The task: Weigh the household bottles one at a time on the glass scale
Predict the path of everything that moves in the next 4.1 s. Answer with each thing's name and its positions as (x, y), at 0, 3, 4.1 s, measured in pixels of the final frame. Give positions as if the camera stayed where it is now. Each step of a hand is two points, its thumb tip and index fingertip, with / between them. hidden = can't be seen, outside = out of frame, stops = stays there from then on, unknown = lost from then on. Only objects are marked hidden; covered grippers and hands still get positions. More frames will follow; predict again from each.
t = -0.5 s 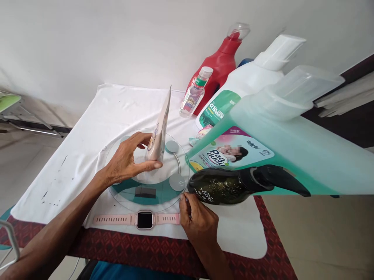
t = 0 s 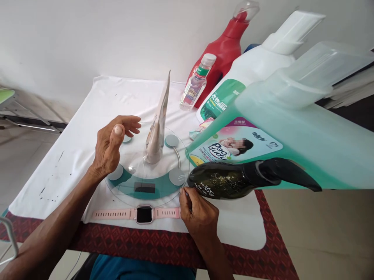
small clear bottle with white cap: (196, 82) (202, 80) (155, 159)
left hand: (117, 125)/(142, 123) (209, 87)/(205, 74) (174, 174)/(157, 148)
right hand: (183, 189)/(181, 192) (199, 187)/(190, 191) (187, 191)/(185, 196)

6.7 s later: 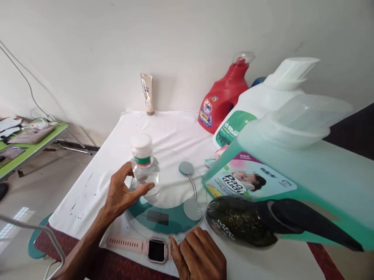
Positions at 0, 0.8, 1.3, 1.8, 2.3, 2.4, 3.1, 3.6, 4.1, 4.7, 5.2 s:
small clear bottle with white cap: (146, 170) (137, 104) (141, 96) stops
dark pump bottle: (245, 221) (245, 221) (245, 221) (245, 221) (251, 222) (245, 219) (161, 175) (162, 174) (160, 169) stops
left hand: (152, 181)/(144, 170) (143, 108)/(135, 109) (150, 103)/(140, 102) (206, 123)/(199, 120) (310, 278)/(286, 225) (313, 275)/(284, 217) (178, 180)/(166, 163) (167, 183)/(160, 162) (144, 164)/(146, 164) (146, 170)/(147, 170) (168, 194)/(155, 167)

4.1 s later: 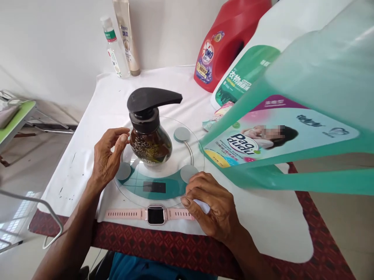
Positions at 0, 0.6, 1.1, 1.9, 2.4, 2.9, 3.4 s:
dark pump bottle: (149, 138) (149, 138) (148, 140) (111, 63) (139, 47) (141, 47) (135, 75)
left hand: (126, 135)/(131, 134) (134, 142)/(135, 142) (163, 166)/(143, 136) (138, 77)/(113, 66) (146, 42)/(135, 56) (149, 55)/(137, 62) (164, 94)/(159, 99)
right hand: (186, 195)/(191, 209) (191, 188)/(202, 206) (196, 184)/(210, 207) (206, 185)/(215, 209) unknown

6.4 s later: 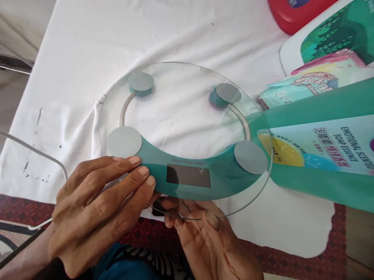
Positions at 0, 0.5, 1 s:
right hand: (207, 211)/(187, 195) (213, 211)/(181, 200) (218, 213)/(184, 207)

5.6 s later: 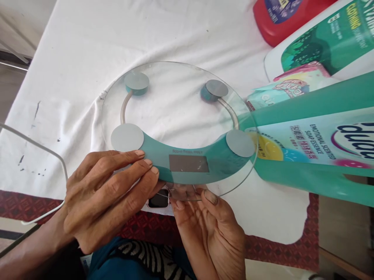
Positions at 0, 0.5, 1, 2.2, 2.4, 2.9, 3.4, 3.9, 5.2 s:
round glass scale: (179, 131) (183, 129) (190, 129) (183, 132) (184, 133) (183, 131) (186, 132) (185, 130) (237, 123)
left hand: (144, 191)/(161, 183) (145, 177)/(123, 140) (103, 164)/(116, 138) (132, 144)/(134, 147) (132, 143)/(135, 146) (133, 141)/(138, 146) (135, 146)/(140, 141) (136, 147)/(140, 143) (153, 127)/(154, 127)
right hand: (205, 185)/(197, 186) (214, 188)/(212, 193) (218, 189)/(215, 185) (207, 189)/(196, 193) (209, 186)/(195, 192) (212, 181)/(200, 188) (218, 184)/(201, 186) (211, 184)/(203, 176) (276, 192)/(260, 203)

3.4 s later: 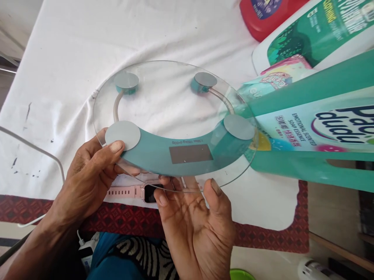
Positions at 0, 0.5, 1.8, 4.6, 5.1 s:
round glass scale: (175, 125) (174, 124) (215, 111) hidden hidden
left hand: (127, 141)/(132, 137) (128, 142)/(132, 139) (138, 118)/(141, 120) unknown
right hand: (206, 173)/(192, 177) (200, 173)/(194, 168) (254, 174)/(240, 185) unknown

